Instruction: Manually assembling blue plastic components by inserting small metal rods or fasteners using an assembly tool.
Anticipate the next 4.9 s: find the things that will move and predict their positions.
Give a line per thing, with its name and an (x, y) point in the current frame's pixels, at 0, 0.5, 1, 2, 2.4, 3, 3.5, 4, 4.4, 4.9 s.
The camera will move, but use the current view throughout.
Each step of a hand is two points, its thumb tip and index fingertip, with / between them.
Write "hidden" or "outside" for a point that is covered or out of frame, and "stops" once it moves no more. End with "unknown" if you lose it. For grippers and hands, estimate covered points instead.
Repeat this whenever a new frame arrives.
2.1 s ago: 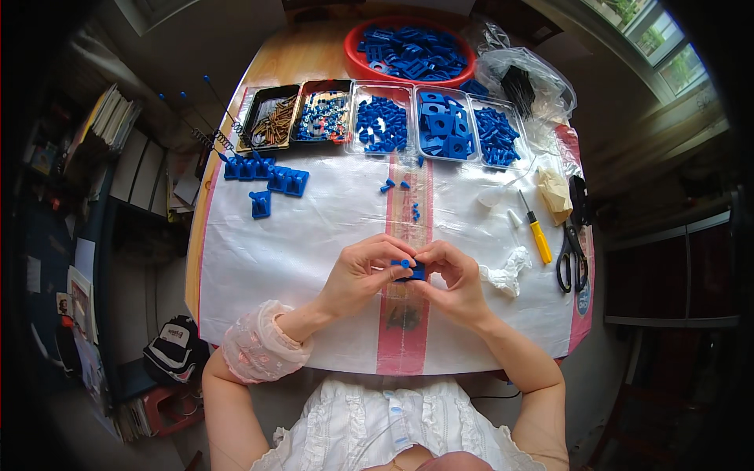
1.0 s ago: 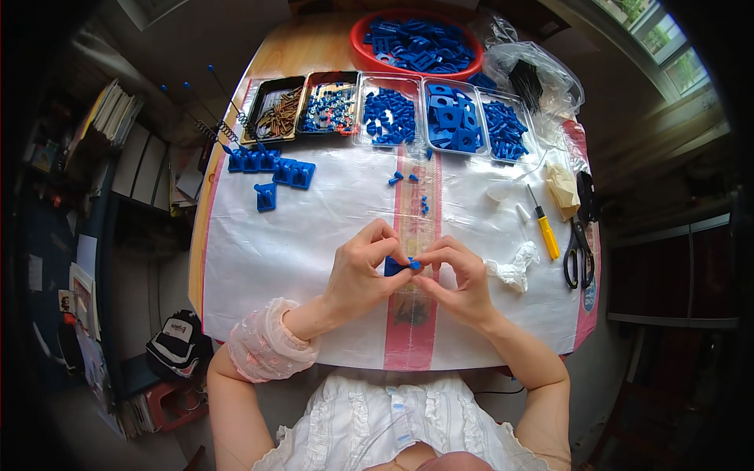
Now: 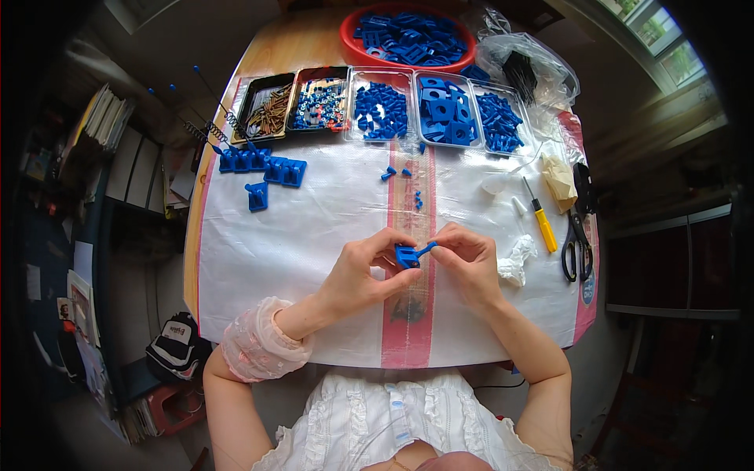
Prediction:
blue square plastic base with post: (408, 257) (395, 251) (374, 231) (376, 235) (374, 235) (377, 235) (380, 240) stops
black coiled metal rod: hidden hidden hidden hidden (524, 75) (599, 132) (480, 182) (420, 203) (406, 205) (407, 204)
left hand: (413, 273)/(414, 249) (401, 254)/(410, 245) (374, 236)/(379, 225) (376, 242)/(379, 230) (376, 242)/(379, 230) (374, 239)/(379, 229) (384, 245)/(385, 235) stops
right hand: (430, 256)/(429, 245) (454, 241)/(454, 230) (582, 158)/(582, 155) (519, 77)/(525, 75) (526, 75)/(530, 76) (599, 146)/(595, 149) (443, 221)/(446, 215) (395, 229)/(403, 227) (391, 232)/(392, 226) (390, 232)/(394, 227)

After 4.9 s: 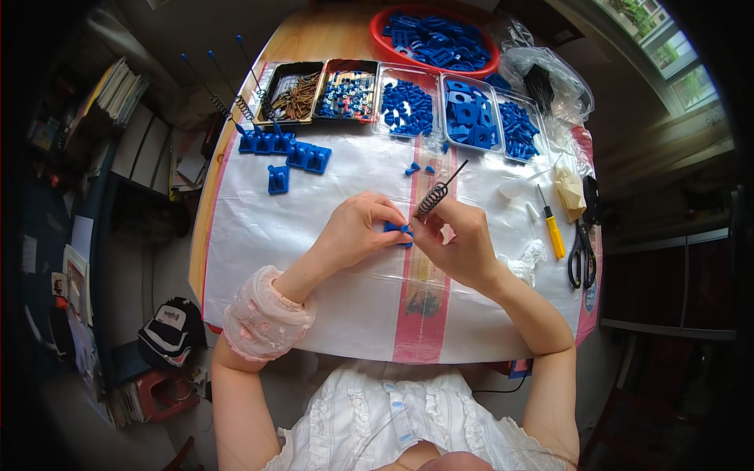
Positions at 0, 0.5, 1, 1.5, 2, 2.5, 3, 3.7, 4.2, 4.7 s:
black coiled metal rod: (434, 198) (433, 202) (519, 172) (542, 227) (533, 230) (556, 247) (541, 265) (532, 265) (542, 262) (540, 258)
tiny blue plastic cap: (439, 204) (439, 204) (439, 204) (439, 204) (435, 206) (442, 237) (449, 274) stops
left hand: (404, 239)/(402, 228) (403, 238)/(401, 229) (407, 243)/(407, 227) (427, 205)/(433, 199) (430, 202)/(434, 200) (453, 230)/(458, 226) (445, 276)/(445, 270) stops
right hand: (414, 224)/(419, 219) (413, 224)/(419, 221) (464, 201)/(469, 199) (503, 240)/(504, 238) (496, 242)/(499, 240) (507, 245)/(510, 244) (491, 270)/(494, 270) (482, 273)/(486, 272) (489, 270)/(492, 269) (488, 269)/(490, 269)

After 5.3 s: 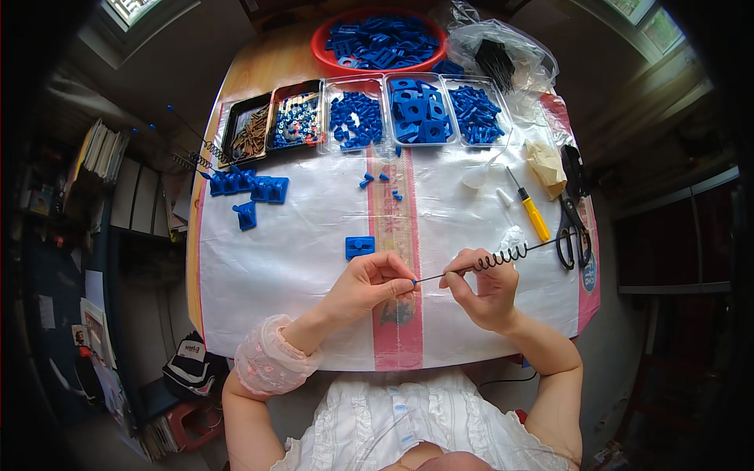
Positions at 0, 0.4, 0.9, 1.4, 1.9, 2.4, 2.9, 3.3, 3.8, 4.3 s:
blue square plastic base with post: (359, 247) (357, 242) (351, 224) (350, 223) (350, 223) hidden hidden hidden hidden hidden
black coiled metal rod: (501, 257) (519, 248) (513, 244) (497, 218) (400, 249) (363, 224) (355, 219) stops
tiny blue plastic cap: (415, 283) hidden hidden hidden hidden (408, 234) stops
small white glue bottle: (475, 177) (475, 177) (475, 177) (475, 177) (475, 177) (477, 176) (523, 184) (560, 193) (538, 201) (528, 209)
left hand: (410, 283)/(409, 279) (398, 271)/(398, 267) (400, 249)/(399, 245) (405, 237)/(405, 231) (414, 259)/(415, 240) (383, 230)/(378, 217) (376, 224)/(371, 213) (374, 222)/(369, 213) stops
right hand: (450, 274)/(449, 273) (462, 264)/(462, 262) (462, 263)/(458, 260) (467, 244)/(472, 242) (445, 255)/(453, 252) (474, 191)/(487, 171) (514, 188)/(514, 182) (567, 189)/(553, 187) (544, 191)/(541, 199) (533, 198)/(532, 209)

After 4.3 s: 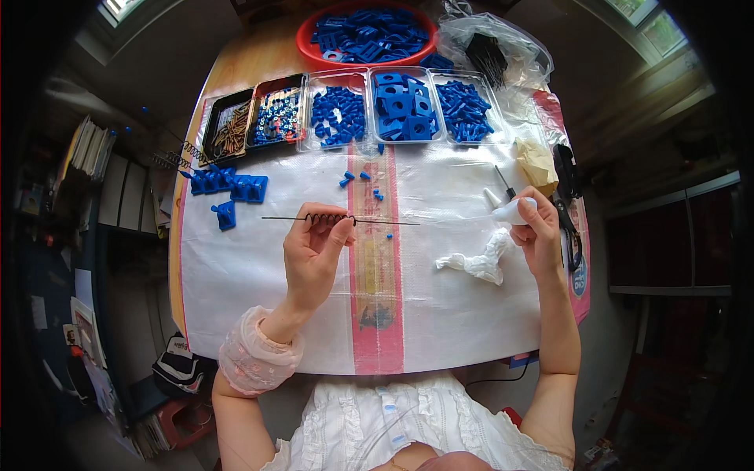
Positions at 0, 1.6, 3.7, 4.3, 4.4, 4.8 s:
black coiled metal rod: (330, 219) (333, 220) hidden (332, 220) (332, 221) (359, 210)
small white glue bottle: (516, 211) (513, 213) (511, 213) (518, 206) (521, 201) (528, 189)
right hand: (522, 199)/(520, 211) (518, 201)/(516, 213) (517, 200)/(516, 213) (528, 193)/(522, 203) (533, 190)/(524, 198) (536, 192)/(523, 175)

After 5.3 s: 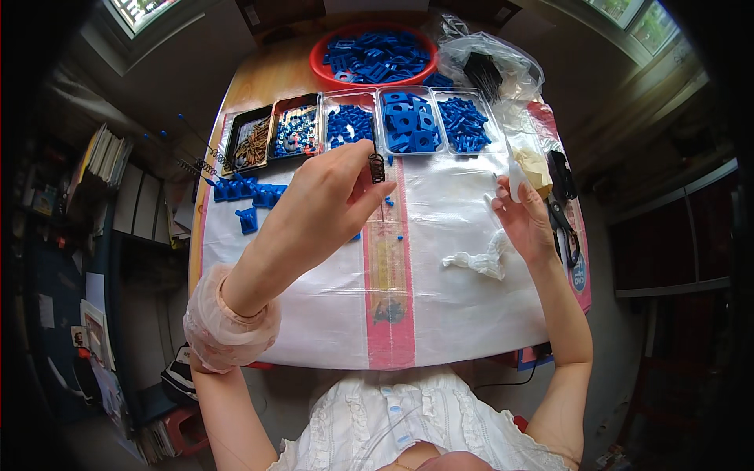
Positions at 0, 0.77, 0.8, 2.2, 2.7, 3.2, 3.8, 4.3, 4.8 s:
black coiled metal rod: (377, 168) (365, 174) (366, 175) (376, 182) (398, 180) (408, 178) (425, 165) (433, 160) (445, 161)
tiny blue plastic cap: (399, 239) (399, 239) (399, 239) (399, 239) (399, 239) (399, 239) (401, 238) (400, 250) (397, 259)
small white glue bottle: (517, 183) (484, 183) (478, 184) (451, 184) hidden hidden hidden hidden hidden
left hand: (387, 187)/(372, 180) (378, 192)/(366, 182) (379, 193)/(368, 183) (389, 199)/(377, 185) (405, 198)/(385, 191) (405, 201)/(386, 187) (402, 243)/(396, 239) (397, 254)/(393, 248) (395, 266)/(396, 261)
right hand: (526, 183)/(511, 172) (479, 192)/(481, 182) (470, 195)/(473, 187) (469, 212)/(475, 202) (399, 217)/(397, 205) (401, 202)/(405, 199) (416, 190)/(423, 189) stops

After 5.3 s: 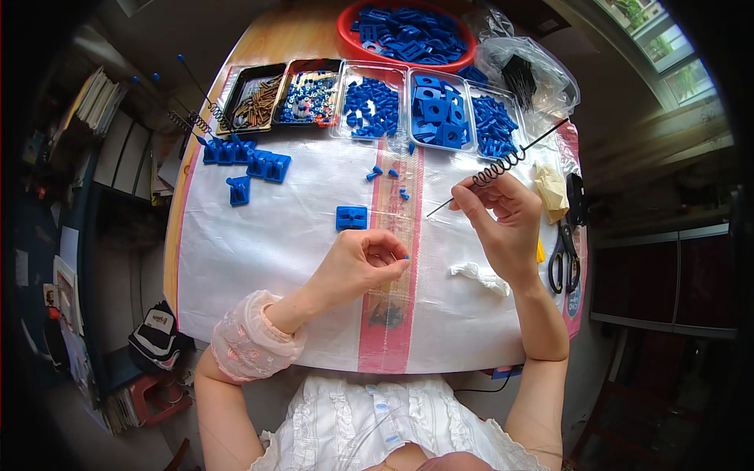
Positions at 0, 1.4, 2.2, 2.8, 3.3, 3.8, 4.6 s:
black coiled metal rod: (498, 167) (487, 177) (467, 207) stops
right hand: (455, 195)/(458, 188) (446, 201)/(451, 200) (426, 232)/(434, 230) (422, 234)/(431, 233) (421, 235)/(430, 233) unknown

